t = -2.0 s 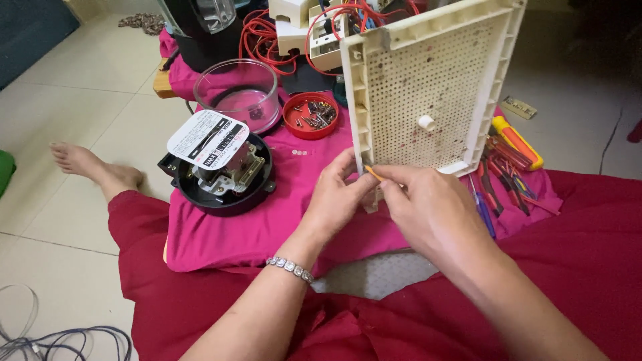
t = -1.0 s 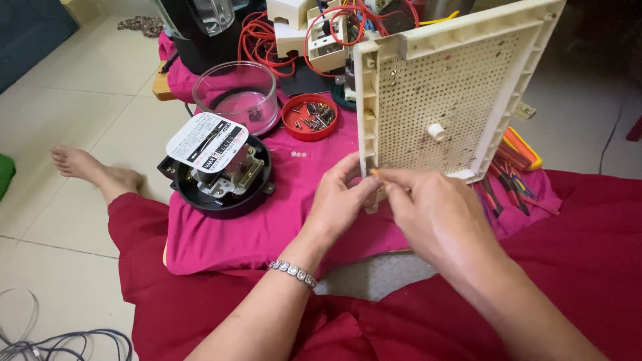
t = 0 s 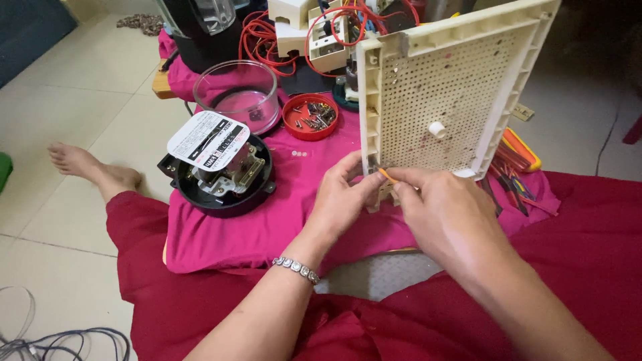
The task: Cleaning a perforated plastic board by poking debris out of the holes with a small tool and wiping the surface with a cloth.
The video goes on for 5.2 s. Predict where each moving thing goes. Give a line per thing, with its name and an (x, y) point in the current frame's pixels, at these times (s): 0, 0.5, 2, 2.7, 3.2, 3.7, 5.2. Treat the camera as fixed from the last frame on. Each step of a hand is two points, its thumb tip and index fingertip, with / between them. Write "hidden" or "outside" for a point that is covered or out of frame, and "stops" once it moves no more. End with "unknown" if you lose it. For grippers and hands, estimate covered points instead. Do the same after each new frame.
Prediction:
small orange screwdriver: (387, 175) (381, 177) (384, 180) (392, 179) (387, 172) (386, 170) (409, 187)
right hand: (404, 188)/(392, 180) (397, 192)/(383, 181) (404, 193)/(392, 180) (415, 191)/(399, 185) (404, 189)/(386, 180) (407, 182)/(389, 177) (415, 181)/(402, 165)

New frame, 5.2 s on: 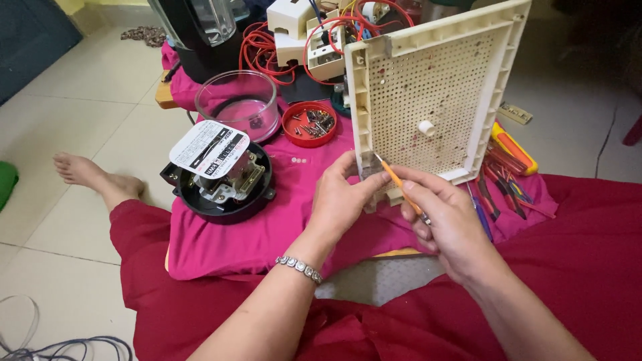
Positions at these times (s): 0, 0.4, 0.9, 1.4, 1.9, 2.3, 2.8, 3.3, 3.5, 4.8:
white perforated plastic board: (429, 103) (413, 106) (412, 104) (404, 104) (388, 110) (385, 109) (390, 104) (393, 108) (391, 109) (390, 104)
small orange screwdriver: (403, 191) (417, 205) (391, 201) (394, 204) (392, 205) (381, 166) (388, 168) (379, 190) (376, 195) (381, 191)
small gray cloth scrap: (377, 191) (370, 175) (368, 188) (372, 227) (374, 223) (360, 183) (365, 190) (367, 193) (365, 196) (371, 187)
left hand: (390, 181)/(375, 160) (362, 167)/(370, 155) (356, 150)/(363, 145) (352, 155)/(356, 141) (358, 170)/(351, 146) (354, 166)/(349, 144) (359, 179)/(352, 143) (355, 181)/(352, 146) (357, 182)/(353, 147) (355, 158)/(353, 141)
right hand: (408, 184)/(396, 169) (424, 206)/(409, 189) (400, 212)/(388, 200) (404, 217)/(395, 203) (381, 227)/(381, 217) (367, 186)/(370, 179) (371, 184)/(375, 179) (393, 208)/(381, 191) (391, 212)/(379, 195) (398, 211)/(382, 199)

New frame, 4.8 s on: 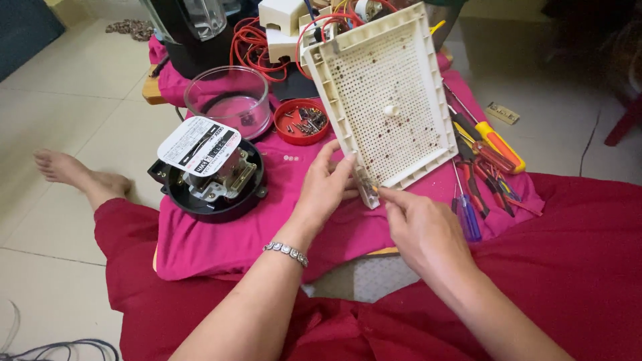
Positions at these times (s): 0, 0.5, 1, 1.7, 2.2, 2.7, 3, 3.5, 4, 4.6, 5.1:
white perforated plastic board: (385, 103) (392, 106) (388, 105) (394, 104) (398, 102) (409, 99) (401, 101) (404, 103) (395, 102) (403, 99) (406, 102)
small orange screwdriver: (376, 190) (366, 188) (365, 184) (368, 186) (370, 181) (372, 185) (377, 189) (379, 195) (374, 190) (376, 187) (393, 203)
small gray cloth scrap: (366, 186) (363, 187) (363, 186) (364, 189) (364, 187) (365, 189) (364, 192) (365, 196) (363, 194) (361, 190) (369, 218)
right hand: (394, 210)/(378, 198) (384, 208)/(371, 194) (384, 204)/(369, 188) (386, 207)/(371, 191) (389, 199)/(375, 187) (391, 204)/(374, 196) (389, 199)/(379, 186) (393, 200)/(384, 190) (387, 200)/(377, 190) (397, 203)/(381, 194) (412, 220)/(397, 212)

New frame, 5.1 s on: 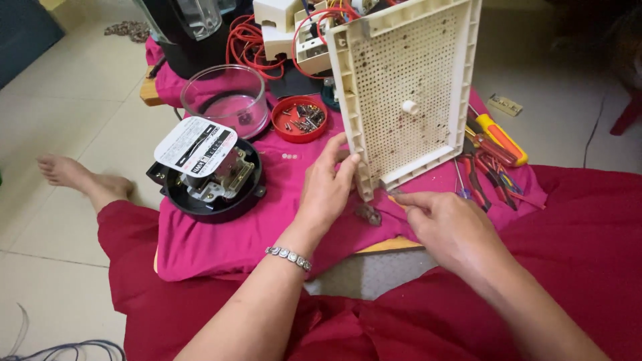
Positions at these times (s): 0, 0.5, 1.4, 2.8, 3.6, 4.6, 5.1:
white perforated plastic board: (405, 94) (400, 95) (387, 96) (392, 94) (391, 96) (400, 94) (404, 96)
small orange screwdriver: (393, 199) (379, 213) (379, 196) (373, 188) (373, 186) (377, 197) (377, 205)
small gray cloth scrap: (368, 214) (370, 212) (371, 201) (364, 190) stops
right hand: (412, 216)/(397, 208) (397, 228)/(383, 219) (394, 214)/(385, 203) (390, 204)/(374, 194) (392, 205)/(378, 193) (389, 207)/(376, 194) (386, 217)/(374, 206)

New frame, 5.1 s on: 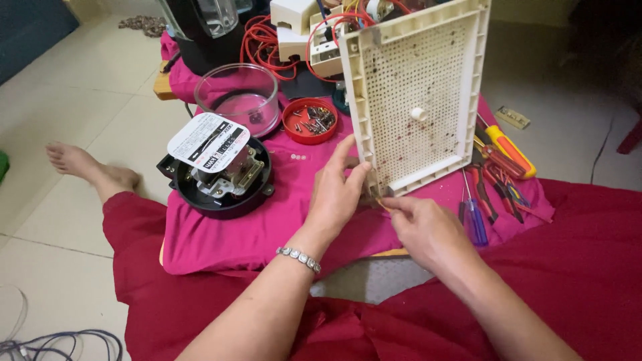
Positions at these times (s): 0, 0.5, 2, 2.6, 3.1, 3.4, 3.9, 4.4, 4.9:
white perforated plastic board: (415, 99) (370, 112) (383, 136) (390, 147) (371, 175) (379, 186) stops
small orange screwdriver: (385, 207) (408, 196) (386, 146) (390, 141) (420, 134) (407, 153) (468, 154) (445, 178) (445, 178)
small gray cloth scrap: (372, 196) (380, 200) (368, 160) (373, 156) (400, 149) (389, 175) (396, 185) (387, 183) (352, 203)
left hand: (367, 168)/(358, 135) (341, 167)/(327, 146) (356, 190)/(344, 165) (368, 203)/(361, 180) (400, 224)/(396, 215) (431, 250)/(447, 266) (373, 197)/(371, 182) (312, 183)/(302, 160) (307, 193)/(287, 168)
right hand: (394, 219)/(382, 208) (389, 204)/(397, 190) (378, 162)/(380, 155) (383, 158)/(385, 149) (417, 148)/(420, 148) (403, 167)/(411, 166) (478, 170)/(481, 158) (383, 190)/(379, 182) (356, 212)/(351, 200)

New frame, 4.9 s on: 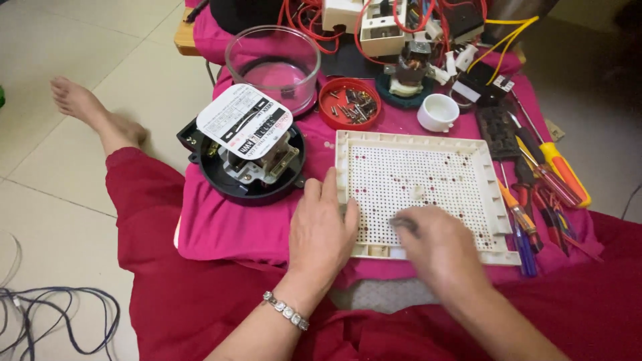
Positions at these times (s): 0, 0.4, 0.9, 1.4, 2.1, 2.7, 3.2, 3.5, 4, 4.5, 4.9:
white perforated plastic board: (421, 196) (421, 196) (421, 198) (419, 179) (420, 178) (403, 203) (397, 204) stops
small gray cloth scrap: (402, 224) (384, 158) (569, 188) (539, 181) (560, 187) (579, 193) (512, 200) (516, 195) (547, 125) (512, 97) (512, 97)
left hand: (353, 203)/(333, 170) (355, 206)/(338, 172) (345, 198)/(332, 162) (336, 188)/(327, 171) (343, 188)/(332, 166) (343, 193)/(333, 163) (421, 230)/(411, 191) (436, 268)/(448, 249) (469, 233)/(460, 223) (488, 140)/(484, 142) (509, 62)/(513, 55)
right hand: (401, 232)/(394, 216) (384, 161)/(380, 158) (579, 182)/(581, 180) (526, 204)/(514, 194) (414, 239)/(442, 210) (586, 181)/(593, 174) (540, 198)/(540, 195) (503, 209)/(498, 198) (556, 128)/(562, 122) (568, 85)/(563, 84) (532, 30)/(544, 5)

